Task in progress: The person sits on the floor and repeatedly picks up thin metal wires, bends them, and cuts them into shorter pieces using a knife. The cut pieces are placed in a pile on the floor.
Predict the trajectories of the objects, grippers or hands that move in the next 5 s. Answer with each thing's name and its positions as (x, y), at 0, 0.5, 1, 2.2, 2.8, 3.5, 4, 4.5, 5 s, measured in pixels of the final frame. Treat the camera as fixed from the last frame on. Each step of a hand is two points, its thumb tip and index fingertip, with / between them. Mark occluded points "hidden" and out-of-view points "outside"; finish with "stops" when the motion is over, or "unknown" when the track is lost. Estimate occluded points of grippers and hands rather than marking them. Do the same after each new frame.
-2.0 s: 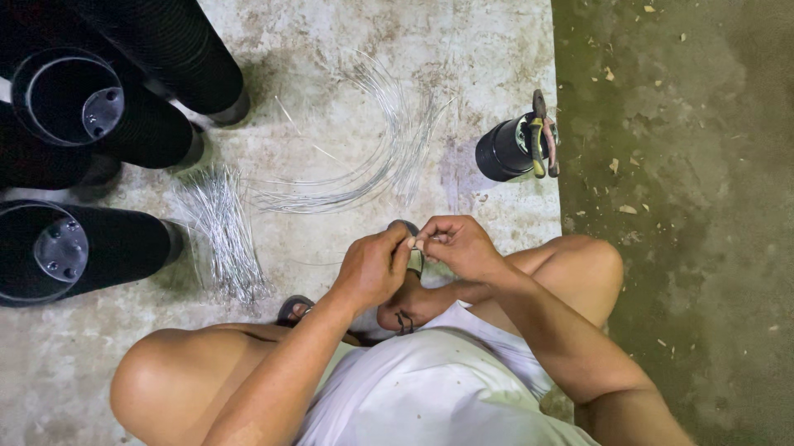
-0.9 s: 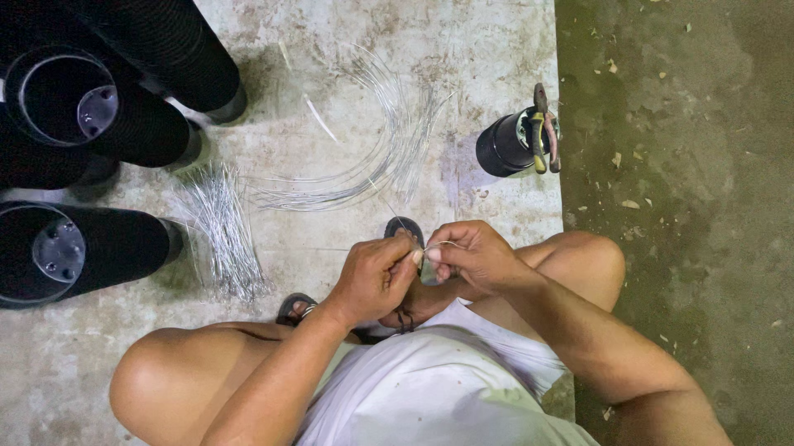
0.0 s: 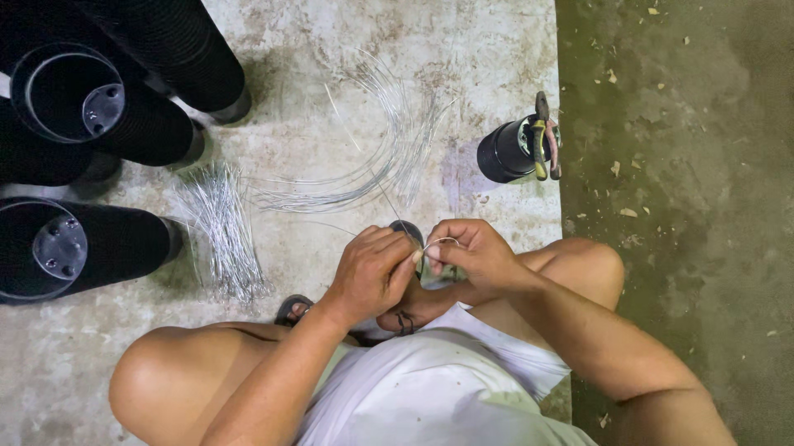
thin metal wire strands with hooked end: (416, 243) (412, 239) (413, 240) (511, 233) (343, 159) (309, 133) (295, 143) (306, 142) (332, 148)
single thin metal wire: hidden hidden hidden hidden hidden hidden hidden (414, 182) (420, 206)
left hand: (414, 256)/(407, 257) (414, 251)/(414, 263) (415, 248)/(419, 256) (411, 267)/(419, 252) (342, 207)/(350, 207) (321, 200)/(332, 195) (327, 209)/(341, 208) (339, 215)/(352, 215) (342, 214)/(354, 210)
right hand: (431, 251)/(428, 256) (429, 254)/(425, 249) (426, 253)/(427, 245) (634, 182)/(648, 226) (430, 264)/(414, 248) (421, 249)/(406, 243) (413, 197)/(417, 205) (413, 192)/(414, 200) (430, 222)/(427, 223)

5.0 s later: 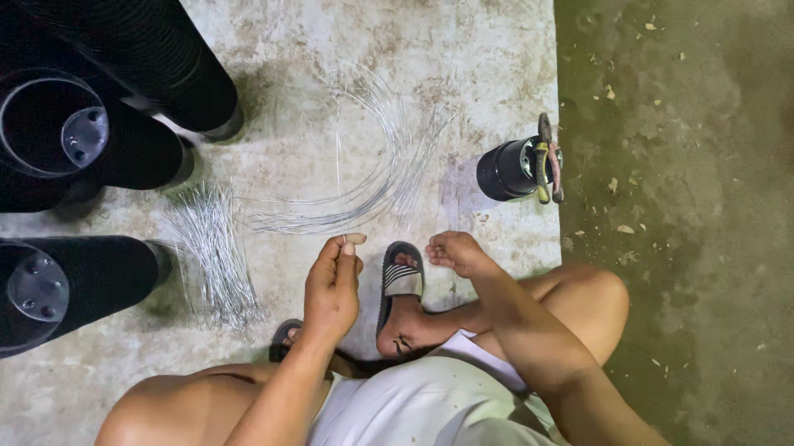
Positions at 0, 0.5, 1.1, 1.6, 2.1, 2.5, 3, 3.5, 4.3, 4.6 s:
thin metal wire strands with hooked end: (340, 180) (357, 184) (375, 194) (372, 218) (367, 214) (366, 218) (401, 221) (438, 232) (394, 252) (388, 252)
single thin metal wire: (423, 223) (425, 226) (428, 223) (387, 234) (374, 225) (372, 226) hidden hidden hidden hidden
left hand: (351, 249)/(363, 243) (355, 249)/(369, 239) (367, 254)/(379, 249) (372, 257)/(392, 256) (373, 256)/(393, 257) (372, 254)/(392, 260) (384, 269)/(397, 283) (404, 292)/(423, 306) (394, 263)/(396, 255) (386, 272)/(388, 253)
right hand: (433, 240)/(430, 240) (438, 285)/(430, 282) (434, 279)/(426, 277) (390, 276)/(386, 280) (386, 282)/(383, 286) (384, 284)/(380, 286) (452, 206)/(438, 198) (480, 161)/(466, 162) (401, 237)/(398, 239) (404, 239)/(404, 245)

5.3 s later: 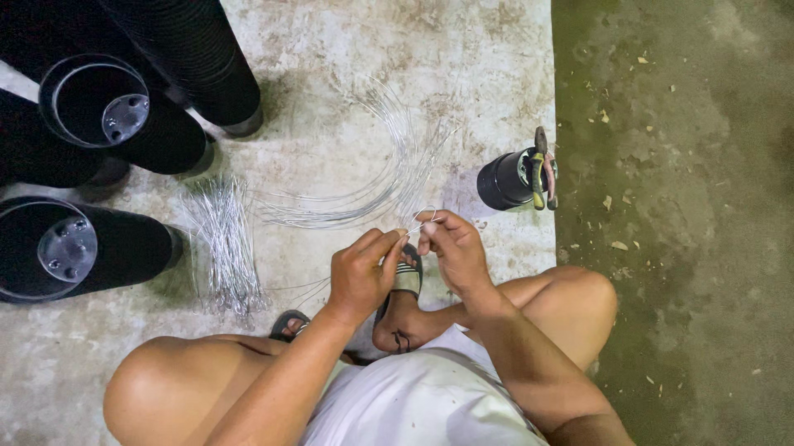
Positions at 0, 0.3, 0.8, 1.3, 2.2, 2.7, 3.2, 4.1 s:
thin metal wire strands with hooked end: (411, 230) (416, 232) (418, 243) (418, 245) (409, 244) (423, 271) (418, 248) (424, 261)
left hand: (401, 243)/(402, 233) (405, 242)/(408, 235) (409, 250)/(411, 242) (405, 253)/(410, 246) (402, 244)/(403, 236) (416, 278)/(422, 270) (404, 247)/(408, 239) (412, 272)/(419, 264)
right hand: (427, 227)/(420, 223) (442, 227)/(437, 223) (439, 235)/(432, 234) (430, 245)/(426, 246) (412, 263)/(408, 253) (431, 259)/(428, 266) (423, 257)/(415, 260) (431, 255)/(428, 259)

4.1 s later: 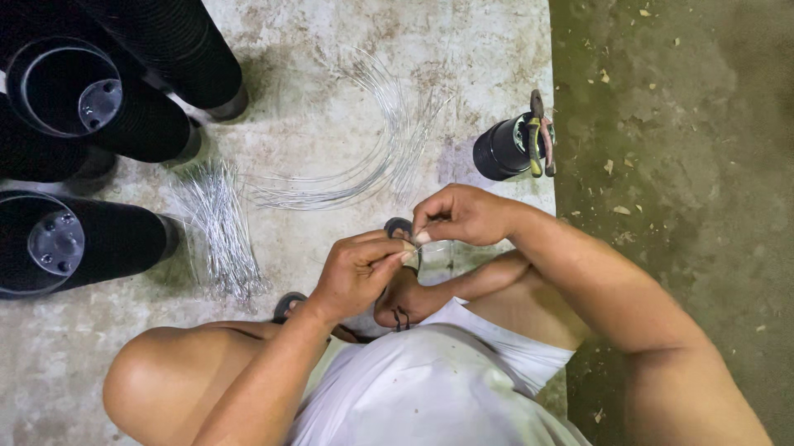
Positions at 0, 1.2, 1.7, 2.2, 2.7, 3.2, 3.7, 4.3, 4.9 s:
left hand: (400, 256)/(408, 248) (402, 259)/(409, 249) (400, 250)/(404, 241) (402, 254)/(402, 248) (401, 252)/(402, 251) (402, 249)/(401, 250) (407, 262)/(404, 258) (403, 262)/(403, 255) (417, 269)/(411, 264)
right hand: (421, 239)/(418, 242) (424, 246)/(420, 244) (431, 250)/(423, 232) (423, 256)/(420, 243) (426, 261)/(416, 246) (421, 257)/(421, 243) (418, 250)/(418, 259) (424, 250)/(420, 255) (432, 262)/(434, 265)

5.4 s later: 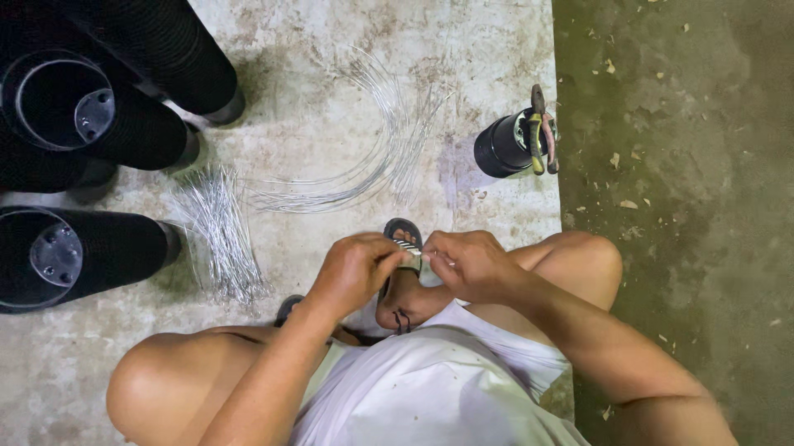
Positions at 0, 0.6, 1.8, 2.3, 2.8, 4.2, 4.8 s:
pliers with yellow and pink handles: (541, 128) (541, 128) (517, 118) (392, 250) (370, 257) (381, 259) (377, 258)
thin metal wire strands with hooked end: (416, 251) (400, 214) (373, 179) (373, 198) (366, 210) (373, 215) (374, 210)
left hand: (405, 252)/(401, 241) (399, 249)/(396, 225) (353, 218)/(353, 211) (351, 226)/(351, 219) (351, 229)/(352, 227) (363, 229)/(372, 233) (361, 225)/(371, 233)
right hand: (432, 258)/(431, 251) (400, 244)/(397, 242) (516, 147)/(515, 159) (417, 274)/(408, 267) (407, 280)/(396, 269) (414, 280)/(420, 279) (410, 280)/(401, 266)

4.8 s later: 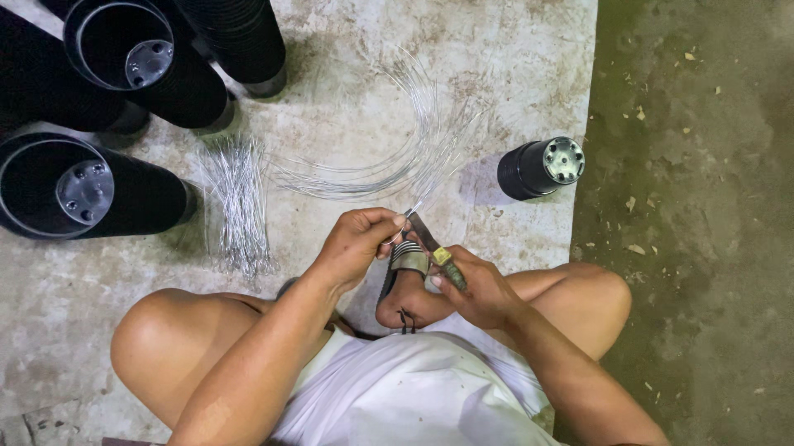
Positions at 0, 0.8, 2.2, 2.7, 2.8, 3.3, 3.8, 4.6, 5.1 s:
thin metal wire strands with hooked end: (416, 208) (422, 209) (415, 204) (415, 204) (416, 204) (434, 198) stops
left hand: (402, 220)/(409, 230) (407, 222)/(416, 230) (400, 226)/(398, 219) (399, 228)/(398, 220) (399, 229)/(399, 221) (407, 228)/(412, 232) stops
right hand: (438, 282)/(431, 267) (441, 276)/(437, 263) (442, 282)/(445, 275) (445, 281)/(451, 277) (446, 280)/(452, 280) (446, 286)/(439, 277) stops

